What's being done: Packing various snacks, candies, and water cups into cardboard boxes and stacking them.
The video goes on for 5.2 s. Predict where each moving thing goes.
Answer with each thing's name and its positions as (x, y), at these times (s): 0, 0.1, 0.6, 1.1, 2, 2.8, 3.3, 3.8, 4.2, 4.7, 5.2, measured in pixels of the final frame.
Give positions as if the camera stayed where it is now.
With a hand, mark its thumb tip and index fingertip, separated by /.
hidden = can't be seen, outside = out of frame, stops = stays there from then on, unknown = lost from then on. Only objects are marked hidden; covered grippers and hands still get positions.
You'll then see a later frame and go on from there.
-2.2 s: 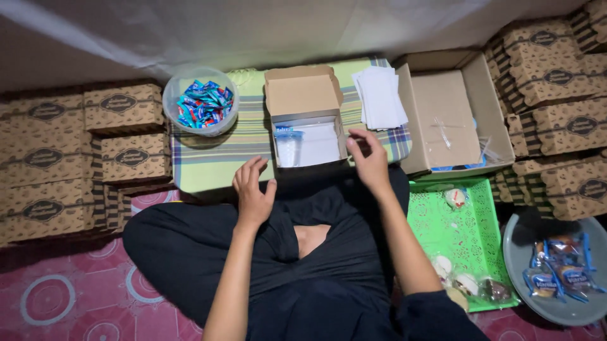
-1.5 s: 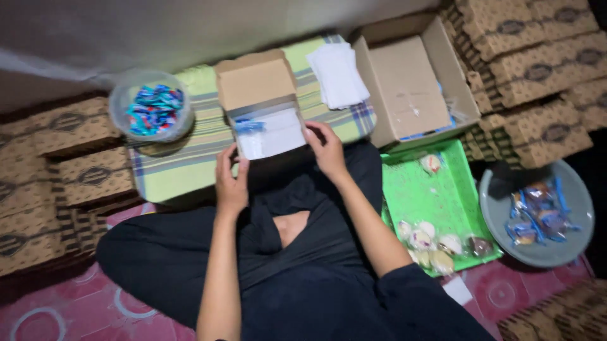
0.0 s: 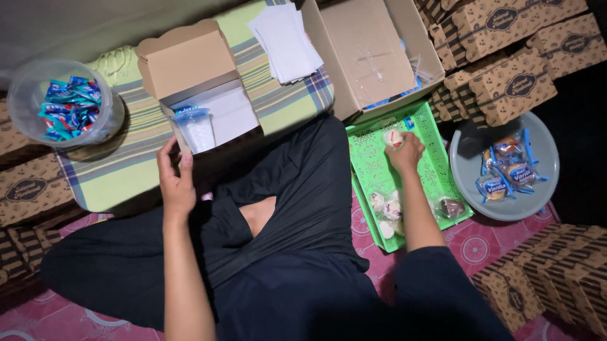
patterned brown cardboard snack box: (201, 98) (199, 97) (189, 89) stops
wrapped white and red steamed cake: (394, 138) (390, 142) (345, 133) (227, 153) (221, 159) (220, 181) (221, 191) (212, 196) (209, 201) (214, 198) (213, 187)
left hand: (189, 154)/(176, 136) (188, 154)/(175, 137) (184, 159)/(168, 146) (221, 162)/(208, 146) (214, 177)/(183, 142) (220, 206)/(186, 161) (214, 222)/(192, 178) (209, 228)/(178, 184) (203, 234)/(178, 192) (206, 227)/(188, 187) (205, 213)/(194, 174)
right hand: (388, 147)/(402, 135) (384, 151)/(398, 138) (343, 151)/(357, 123) (218, 170)/(236, 144) (242, 155)/(241, 147) (237, 191)/(224, 150) (243, 224)/(229, 149) (238, 214)/(219, 152) (243, 214)/(217, 156) (244, 212)/(221, 154) (240, 200)/(221, 151)

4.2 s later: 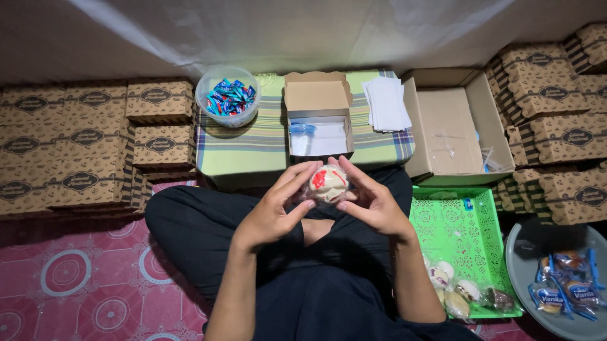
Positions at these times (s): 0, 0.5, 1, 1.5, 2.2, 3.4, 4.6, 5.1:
wrapped white and red steamed cake: (328, 183) (327, 185) (325, 179) (329, 141) (330, 142) (331, 149) (326, 152) (326, 152)
left hand: (316, 204)/(320, 164) (313, 203)/(320, 166) (312, 195)/(323, 162) (315, 151)/(323, 130) (315, 149)/(318, 137) (311, 149)/(321, 140) (295, 144)/(292, 130) (296, 143)/(294, 128)
right hand: (339, 207)/(342, 157) (338, 207)/(340, 158) (334, 200)/(336, 158) (342, 154)/(334, 128) (343, 147)/(342, 132) (340, 155)/(345, 142) (355, 143)/(354, 139) (356, 141)/(354, 139)

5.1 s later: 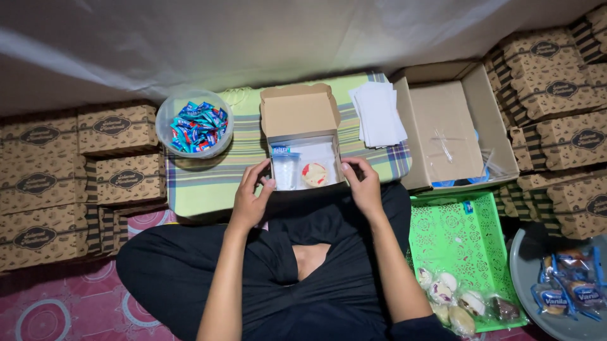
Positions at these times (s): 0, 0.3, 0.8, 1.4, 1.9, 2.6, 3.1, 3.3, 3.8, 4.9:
blue Susu Vanila bun packet: (552, 300) (552, 300) (552, 300) (552, 300) (552, 300) (563, 304) (556, 264) (561, 263) (428, 221) (317, 218)
left hand: (275, 180)/(271, 160) (274, 180)/(271, 163) (269, 178)/(265, 169) (267, 179)/(265, 172) (270, 184)/(265, 187) (269, 180)/(265, 182) (270, 186)/(267, 187) (272, 185)/(269, 186) (268, 193)/(263, 185) (296, 219)/(303, 208)
right hand: (343, 165)/(342, 161) (343, 166)/(341, 161) (344, 165)/(341, 159) (352, 165)/(349, 159) (452, 206)/(453, 202) (536, 297)/(581, 311) (523, 258)/(535, 266) (545, 263)/(555, 271) (446, 224)/(439, 206) (333, 221)/(329, 201)

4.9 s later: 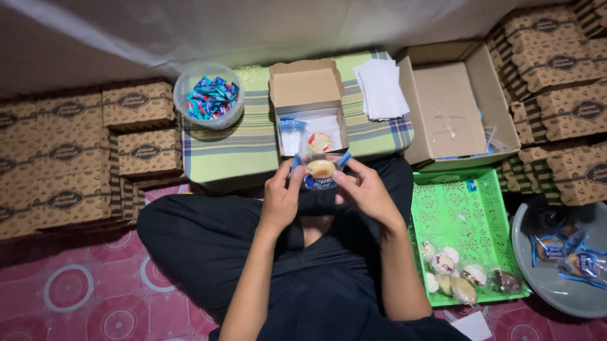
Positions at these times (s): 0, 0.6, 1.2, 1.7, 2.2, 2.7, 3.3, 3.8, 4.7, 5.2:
blue Susu Vanila bun packet: (321, 172) (318, 173) (317, 174) (317, 171) (298, 181) (316, 197) (330, 161) (321, 162) (326, 156) (320, 108)
left hand: (300, 170)/(307, 162) (296, 164)/(297, 163) (292, 162)/(292, 164) (290, 161)/(290, 165) (277, 161)/(279, 161) (312, 192)/(319, 186) (304, 175)/(294, 153) (297, 164)/(293, 160) (302, 152)/(298, 153) (301, 109)/(301, 103)
right hand: (335, 177)/(331, 160) (336, 171)/(340, 166) (344, 164)/(343, 166) (346, 161)/(347, 161) (324, 194)/(322, 187) (324, 195)/(319, 180) (365, 156)/(363, 151) (350, 160)/(346, 157) (354, 148)/(355, 147) (342, 111)/(337, 105)

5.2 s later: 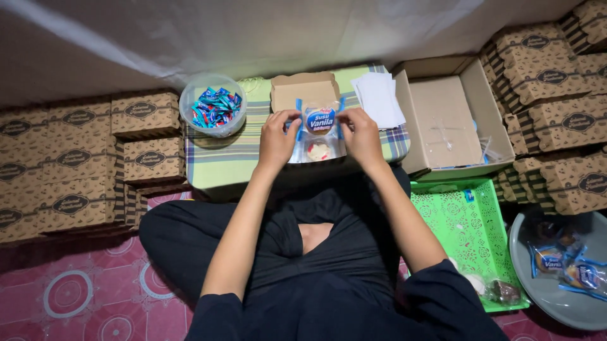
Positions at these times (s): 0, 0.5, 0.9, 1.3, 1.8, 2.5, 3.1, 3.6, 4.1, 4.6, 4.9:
patterned brown cardboard snack box: (306, 116) (306, 116) (306, 116) (306, 116) (306, 116) (306, 116) (306, 116) (306, 116) (309, 102) (314, 98) (317, 105)
blue Susu Vanila bun packet: (319, 120) (320, 124) (320, 127) (320, 126) (319, 128) (317, 128) (320, 134) (323, 131) (323, 131) (323, 131) hidden
left hand: (301, 121)/(300, 115) (305, 129)/(304, 120) (308, 132)/(311, 113) (309, 139)/(313, 119) (307, 144)/(312, 122) (305, 146)/(309, 123) (307, 143)/(311, 126) (278, 119)/(269, 111) (282, 111)/(269, 96) (280, 118)/(273, 105) (281, 145)/(283, 122)
right hand: (340, 123)/(336, 118) (342, 129)/(335, 122) (337, 128)/(335, 119) (337, 141)/(329, 118) (339, 146)/(329, 122) (334, 144)/(327, 124) (336, 143)/(329, 125) (355, 111)/(355, 106) (346, 103)/(350, 89) (350, 118)/(353, 100) (353, 138)/(350, 114)

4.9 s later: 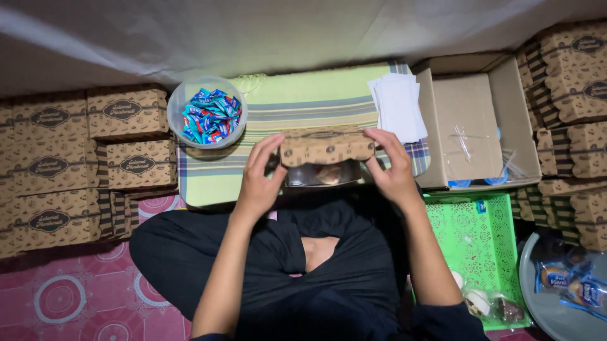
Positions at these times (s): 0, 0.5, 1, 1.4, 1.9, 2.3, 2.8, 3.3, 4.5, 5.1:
patterned brown cardboard snack box: (325, 156) (319, 160) (315, 161) (314, 161) (313, 160) (307, 156) (306, 156) (298, 166) (124, 165) (124, 164)
left hand: (283, 163)/(285, 137) (292, 183)/(290, 156) (293, 185)/(288, 160) (291, 184)/(288, 163) (305, 183)/(285, 166) (298, 171)/(280, 154) (298, 169)/(281, 149) (279, 173)/(263, 161) (124, 172)/(131, 184) (122, 172)/(129, 189)
right hand: (367, 154)/(365, 130) (356, 179)/(357, 157) (353, 179)/(356, 159) (352, 178)/(353, 161) (345, 179)/(351, 162) (346, 161)/(354, 155) (352, 158)/(356, 145) (350, 168)/(359, 155) (307, 196)/(304, 189) (306, 198)/(303, 191)

